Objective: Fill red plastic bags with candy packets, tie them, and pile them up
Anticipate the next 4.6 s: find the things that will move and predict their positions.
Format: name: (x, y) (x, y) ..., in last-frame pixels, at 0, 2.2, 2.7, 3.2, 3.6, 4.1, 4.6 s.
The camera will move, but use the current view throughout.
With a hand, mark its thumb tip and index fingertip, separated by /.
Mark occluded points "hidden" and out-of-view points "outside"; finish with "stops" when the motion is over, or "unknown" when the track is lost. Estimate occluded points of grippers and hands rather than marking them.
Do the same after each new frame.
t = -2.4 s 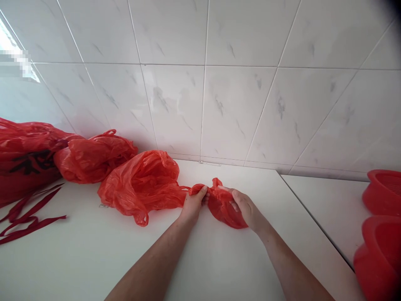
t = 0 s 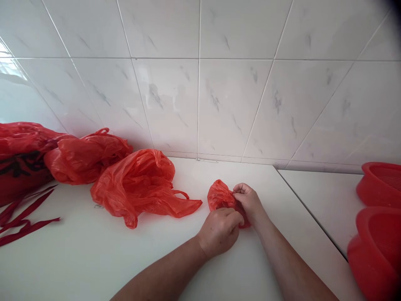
small red plastic bag: (177, 204) (177, 204) (174, 207) (223, 211) (213, 212) (216, 196) (215, 198)
left hand: (230, 225)/(241, 230) (90, 214)/(104, 197) (164, 192)/(167, 198) (207, 210)/(209, 216) (193, 211)/(199, 214) (169, 190)/(172, 190) (207, 204)/(213, 206)
right hand: (233, 197)/(235, 193) (244, 190)/(243, 190) (242, 190)/(241, 191) (230, 194)/(221, 196) (229, 197)/(226, 196) (250, 185)/(248, 184) (250, 182)/(255, 199)

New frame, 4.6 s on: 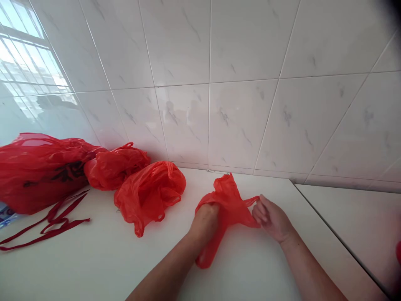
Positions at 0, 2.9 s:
left hand: (217, 215)/(224, 218) (212, 206)/(210, 187)

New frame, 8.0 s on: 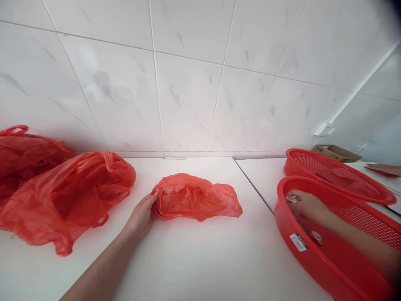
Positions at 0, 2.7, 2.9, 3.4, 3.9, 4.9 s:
small red plastic bag: (195, 199) (197, 201) (198, 201) (191, 200) (192, 199) (191, 186)
handful of red candy packets: (293, 198) (180, 202) stops
handful of red candy packets: (317, 237) hidden (293, 172) (193, 190) (199, 196) (198, 198)
left hand: (161, 193)/(166, 192) (165, 195)/(169, 199) (165, 195)/(170, 198) (162, 194)/(167, 198) (157, 187)/(158, 192) (141, 195)/(137, 172)
right hand: (289, 199)/(291, 204) (301, 191)/(305, 190) (284, 183)/(284, 165) (203, 195)/(193, 196) (225, 195)/(227, 199) unknown

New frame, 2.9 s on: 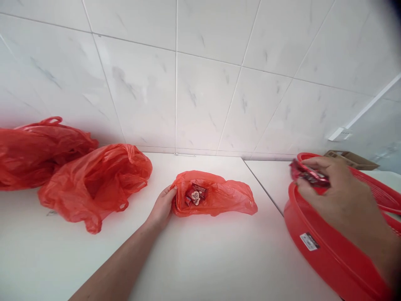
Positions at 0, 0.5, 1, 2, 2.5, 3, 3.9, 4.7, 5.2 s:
small red plastic bag: (212, 196) (205, 194) (206, 193) (207, 181) (206, 179) (207, 185) (204, 195) (206, 204) (206, 210)
handful of red candy packets: (310, 174) (206, 185) (211, 191) (212, 193) (215, 197) (217, 200) hidden hidden hidden
left hand: (181, 187)/(185, 191) (178, 186)/(183, 191) (175, 179)/(175, 184) (165, 184)/(159, 164) (189, 172)/(190, 174) (188, 177)/(192, 178) (186, 175)/(192, 177) (193, 179)/(190, 185) (202, 194)/(199, 195)
right hand: (300, 183)/(302, 166) (217, 190)/(207, 191) (237, 192)/(238, 196) unknown

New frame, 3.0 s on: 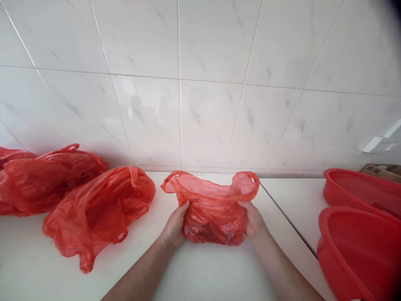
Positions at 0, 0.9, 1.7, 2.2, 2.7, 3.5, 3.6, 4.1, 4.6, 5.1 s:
small red plastic bag: (213, 213) (210, 226) (212, 240) (211, 250) (218, 251) (215, 249) (215, 251) (216, 242) (217, 226) (219, 221)
left hand: (192, 202)/(197, 203) (189, 201)/(197, 202) (197, 206)/(194, 213) (208, 225)/(204, 226) (221, 233)/(207, 200) (209, 214)/(217, 212) (213, 216)/(221, 217) (210, 219)/(214, 221) (188, 200)/(191, 204) (183, 202)/(186, 195)

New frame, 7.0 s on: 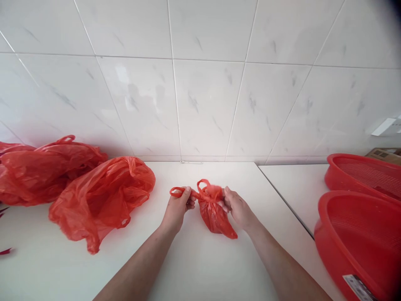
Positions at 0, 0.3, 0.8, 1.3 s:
small red plastic bag: (215, 212) (213, 225) (217, 225) (214, 227)
left hand: (191, 188)/(195, 196) (202, 196)/(205, 194) (206, 202)/(206, 208) (203, 200)/(211, 194)
right hand: (222, 188)/(221, 207) (206, 202)/(200, 192) (213, 194)/(208, 201) (213, 198)/(208, 198)

